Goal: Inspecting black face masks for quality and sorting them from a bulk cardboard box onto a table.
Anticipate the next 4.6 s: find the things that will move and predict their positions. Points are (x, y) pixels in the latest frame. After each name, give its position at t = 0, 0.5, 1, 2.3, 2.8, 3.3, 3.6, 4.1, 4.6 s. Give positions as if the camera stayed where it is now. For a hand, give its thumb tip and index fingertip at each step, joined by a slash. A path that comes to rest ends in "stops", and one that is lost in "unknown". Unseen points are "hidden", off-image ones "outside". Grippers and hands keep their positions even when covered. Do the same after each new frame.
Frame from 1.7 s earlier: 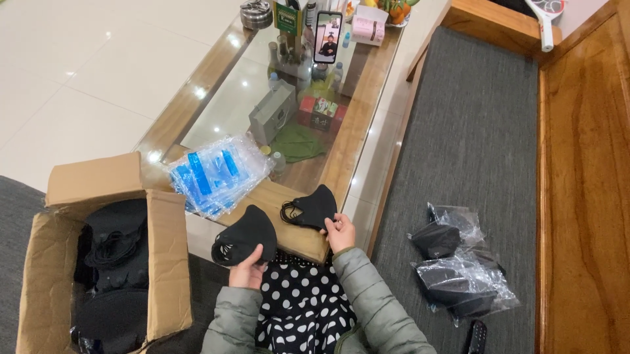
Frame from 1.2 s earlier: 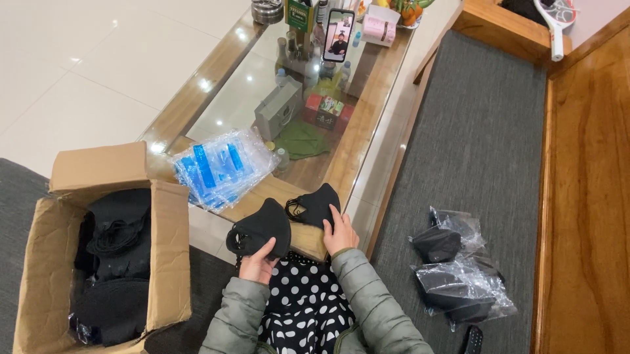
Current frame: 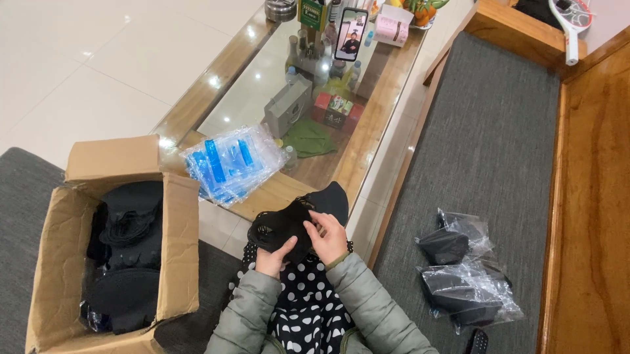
stack of black face masks: (280, 230) (274, 232) (270, 238) (271, 227) (282, 228) (271, 233) (269, 232) (251, 230) (260, 230)
black face mask: hidden hidden (284, 217) (324, 202) (328, 201) (328, 201) (328, 201) hidden hidden
black face mask: hidden hidden hidden hidden hidden hidden (294, 215) (316, 197) (324, 204)
left hand: (302, 233)/(286, 227) (301, 233)/(286, 225) (290, 237)/(282, 229) (280, 234)/(274, 222) (298, 234)/(280, 225) (295, 230)/(279, 226) (293, 239)/(284, 228) (267, 237)/(258, 231) (276, 236)/(266, 227)
right hand: (307, 223)/(309, 213) (300, 226)/(299, 219) (301, 228)/(297, 224) (332, 215)/(341, 200) (312, 206)/(310, 194) (295, 230)/(298, 224) (298, 237)/(297, 233) (328, 212)/(329, 209) (337, 217)/(347, 206)

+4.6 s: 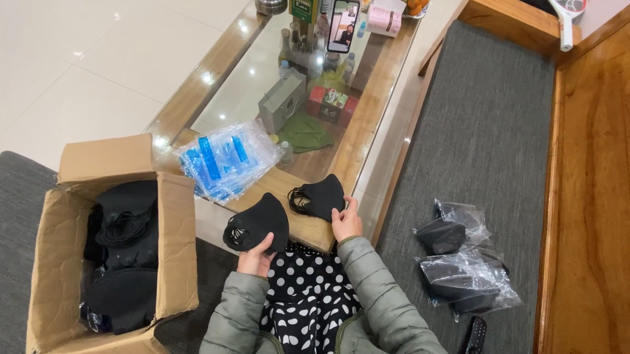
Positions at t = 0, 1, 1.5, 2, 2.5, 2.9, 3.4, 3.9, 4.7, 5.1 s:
stack of black face masks: (258, 225) (277, 227) (267, 229) (259, 227) (251, 228) (262, 228) (269, 226) (277, 232) (261, 234) (255, 231)
black face mask: hidden hidden hidden (291, 222) (317, 198) (316, 199) (319, 197) (319, 197) (319, 197) hidden
black face mask: hidden hidden hidden hidden hidden hidden hidden hidden (273, 217) (316, 196)
left hand: (274, 231)/(264, 222) (292, 233)/(276, 224) (291, 231)/(278, 225) (274, 232)/(266, 226) (267, 232)/(254, 225) (275, 232)/(264, 224) (279, 229)/(267, 224) (297, 237)/(274, 229) (282, 237)/(272, 226) (271, 236)/(257, 228)
right hand: (335, 210)/(345, 199) (313, 205)/(310, 195) (291, 227)/(295, 221) (310, 221)/(298, 215) (334, 208)/(341, 203) (331, 209)/(336, 197) (331, 210)/(335, 196) (301, 209)/(299, 202) (290, 233)/(284, 227) (329, 212)/(334, 207)

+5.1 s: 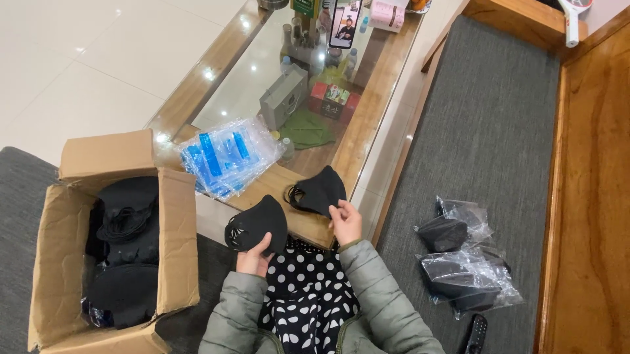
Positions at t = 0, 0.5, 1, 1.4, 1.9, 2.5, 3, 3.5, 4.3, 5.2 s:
stack of black face masks: (258, 226) (263, 226) (267, 225) (270, 221) (280, 228) (268, 228) (275, 229) (269, 227) (247, 221) (268, 219)
black face mask: hidden hidden hidden hidden hidden hidden hidden (288, 212) (318, 194) (320, 195)
left hand: (274, 231)/(259, 223) (277, 233)/(266, 225) (280, 231)/(269, 222) (281, 226)/(272, 222) (298, 236)/(278, 227) (288, 226)/(270, 224) (297, 235)/(279, 224) (291, 229)/(276, 222) (264, 230)/(256, 225) (281, 227)/(274, 222)
right hand: (332, 207)/(337, 203) (339, 209)/(350, 195) (329, 210)/(333, 194) (329, 210)/(333, 193) (306, 205)/(304, 194) (291, 229)/(294, 214) (299, 212)/(296, 195) (295, 226)/(299, 216) (336, 201)/(339, 198) (334, 204)/(339, 191)

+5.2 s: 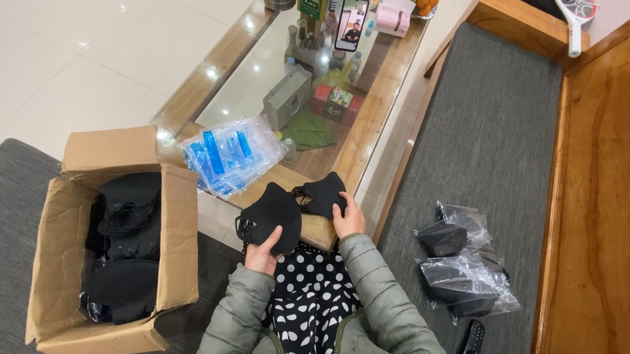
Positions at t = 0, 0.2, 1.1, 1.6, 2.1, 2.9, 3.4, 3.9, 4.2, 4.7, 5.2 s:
stack of black face masks: (271, 217) (278, 221) (265, 225) (250, 225) (260, 224) (271, 222) (280, 232) (265, 228) (266, 231) (255, 227) (263, 225)
black face mask: hidden hidden (289, 211) (317, 190) (321, 196) (324, 195) (324, 195) (324, 195) (324, 195) hidden hidden
black face mask: hidden hidden hidden hidden hidden hidden hidden (288, 214) (282, 212) (320, 195) (321, 196)
left hand: (283, 226)/(276, 221) (293, 230)/(281, 222) (292, 232)/(280, 227) (267, 232)/(257, 231) (275, 233)/(264, 227) (286, 228)/(275, 224) (297, 237)/(283, 230) (287, 229)/(275, 227) (289, 233)/(280, 229) (271, 232)/(259, 234) (276, 227)/(268, 224)
right hand: (336, 204)/(341, 192) (330, 197)/(329, 188) (292, 233)/(291, 232) (329, 206)/(332, 202) (337, 211)/(345, 195) (335, 207)/(340, 192) (306, 211)/(305, 202) (293, 233)/(295, 229) (296, 231)/(294, 227) (337, 209)/(339, 203) (339, 209)/(342, 197)

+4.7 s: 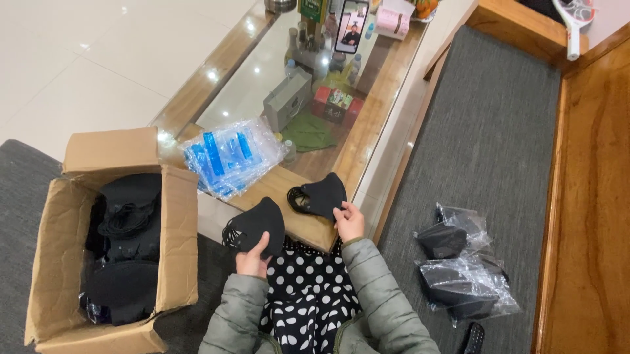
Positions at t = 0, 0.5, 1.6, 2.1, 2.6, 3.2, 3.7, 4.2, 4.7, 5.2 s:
stack of black face masks: (256, 227) (264, 225) (278, 234) (277, 234) (269, 233) (257, 227) (266, 225) (277, 224) (274, 232) (271, 236)
black face mask: hidden hidden hidden hidden (283, 216) (321, 196) stops
left hand: (272, 232)/(260, 234) (277, 227)/(269, 224) (297, 237)/(283, 231) (297, 236)/(283, 231) (288, 231)/(279, 225) (272, 232)/(262, 229) (275, 227)/(268, 223) (287, 229)/(279, 229) (296, 233)/(286, 232) (283, 238)/(283, 233)
right hand: (337, 209)/(340, 204) (340, 210)/(343, 197) (301, 217)/(301, 213) (301, 225)/(307, 222) (295, 237)/(291, 233) (337, 208)/(344, 199) (336, 210)/(345, 195) (326, 204)/(329, 195) (297, 223)/(299, 214) (303, 225)/(295, 221)

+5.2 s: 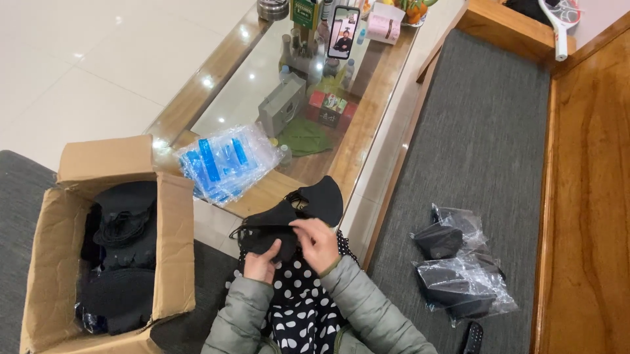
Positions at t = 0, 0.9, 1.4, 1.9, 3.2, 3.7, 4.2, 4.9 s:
stack of black face masks: (267, 240) (259, 231) (263, 229) (272, 230) (257, 231) (254, 231) (263, 229) (276, 235)
black face mask: (274, 216) (317, 199) (318, 196) (318, 196) (318, 196) hidden hidden hidden
black face mask: hidden hidden hidden hidden (297, 210) (317, 200) (316, 200) (319, 193)
left hand: (279, 242)/(279, 237) (272, 235)/(263, 235) (274, 231)/(267, 229) (285, 236)/(276, 232) (273, 239)/(264, 235) (267, 237)/(258, 235) (272, 233)/(266, 230) (289, 242)/(281, 238)
right hand: (298, 228)/(290, 224) (333, 209)/(343, 195) (332, 211)/(332, 193) (323, 206)/(323, 191) (314, 213)/(312, 208) (335, 211)/(342, 201) (331, 214)/(335, 197) (308, 209)/(305, 200)

